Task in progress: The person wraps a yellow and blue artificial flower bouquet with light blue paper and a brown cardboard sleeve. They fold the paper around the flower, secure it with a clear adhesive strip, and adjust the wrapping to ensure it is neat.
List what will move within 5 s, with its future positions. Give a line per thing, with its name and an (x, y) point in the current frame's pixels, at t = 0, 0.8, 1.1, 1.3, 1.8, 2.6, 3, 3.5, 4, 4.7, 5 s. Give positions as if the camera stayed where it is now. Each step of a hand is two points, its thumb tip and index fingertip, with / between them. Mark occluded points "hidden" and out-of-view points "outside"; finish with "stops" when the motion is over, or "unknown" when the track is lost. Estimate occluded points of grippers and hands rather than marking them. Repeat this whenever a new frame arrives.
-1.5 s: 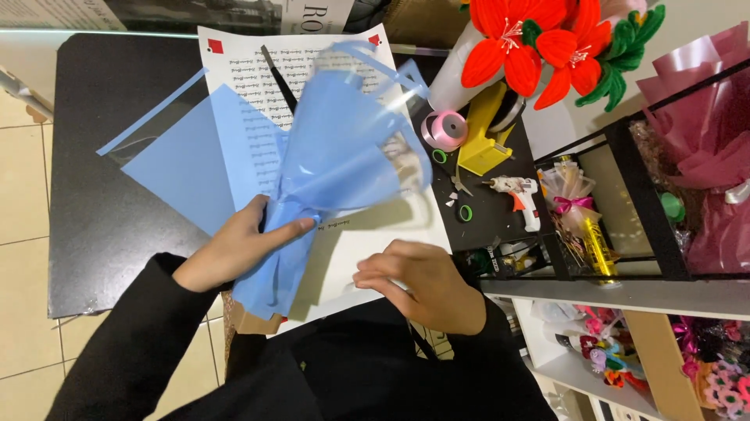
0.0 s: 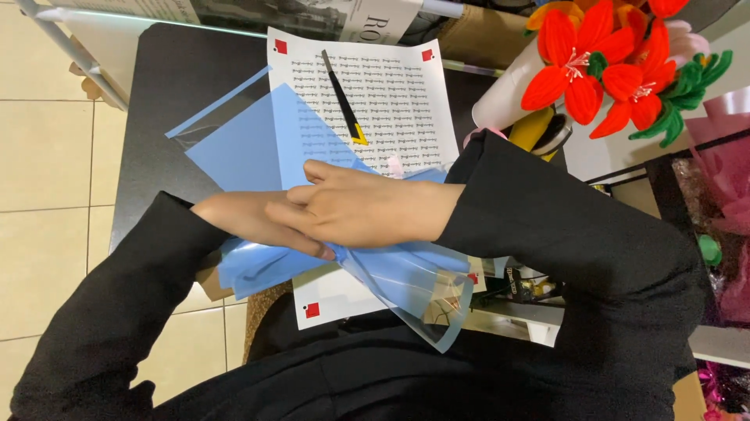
yellow flower bouquet wrapped in light blue paper: (363, 255) (354, 253) (352, 255) (354, 256) (351, 255) (320, 227) (226, 117) (260, 128) (270, 139) (291, 145) (310, 146)
left hand: (332, 255)/(342, 241) (336, 254)/(301, 246) (335, 254)/(296, 245) (337, 255)/(296, 243) (329, 256)/(298, 246) (274, 249)/(282, 228) (205, 174)/(251, 164) (244, 167)/(304, 166) (289, 191)/(322, 179) (275, 178)/(278, 197) (284, 181)/(253, 164)
right hand: (313, 225)/(301, 224) (316, 227)/(306, 230) (316, 233)/(308, 233) (316, 235)/(307, 236) (323, 234)/(308, 231) (349, 97)/(334, 70) (379, 99)/(377, 83) (349, 165)/(361, 136) (353, 164)/(347, 157) (358, 236)/(358, 235) (509, 358)/(484, 341)

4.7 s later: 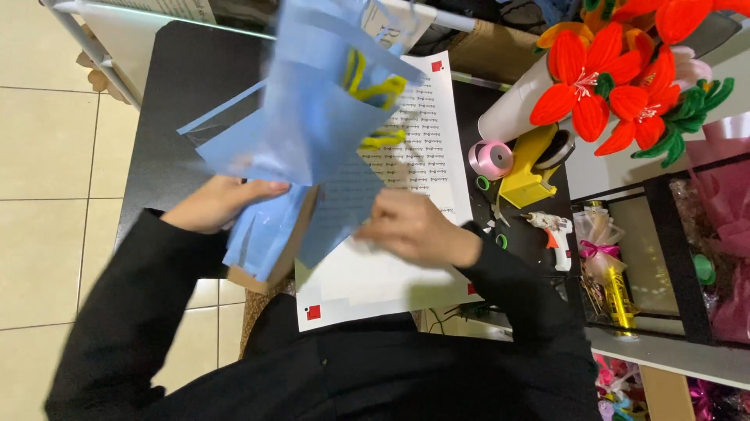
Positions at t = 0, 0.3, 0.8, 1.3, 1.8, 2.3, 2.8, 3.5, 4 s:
yellow flower bouquet wrapped in light blue paper: (302, 146) (321, 148) (344, 255) (343, 253) (343, 248) (345, 250) stops
left hand: (285, 178)/(286, 197) (295, 180)/(265, 163) (331, 262)/(302, 249) (333, 257)/(296, 243) (324, 258)/(305, 240) (330, 263)/(310, 238) stops
right hand: (363, 238)/(363, 237) (515, 359)/(490, 342) (319, 253)/(312, 250) (317, 251)/(312, 258) (325, 270)/(318, 272) (329, 246)/(323, 244) (320, 256)/(315, 255) (323, 251)/(321, 241) (327, 248)/(322, 237)

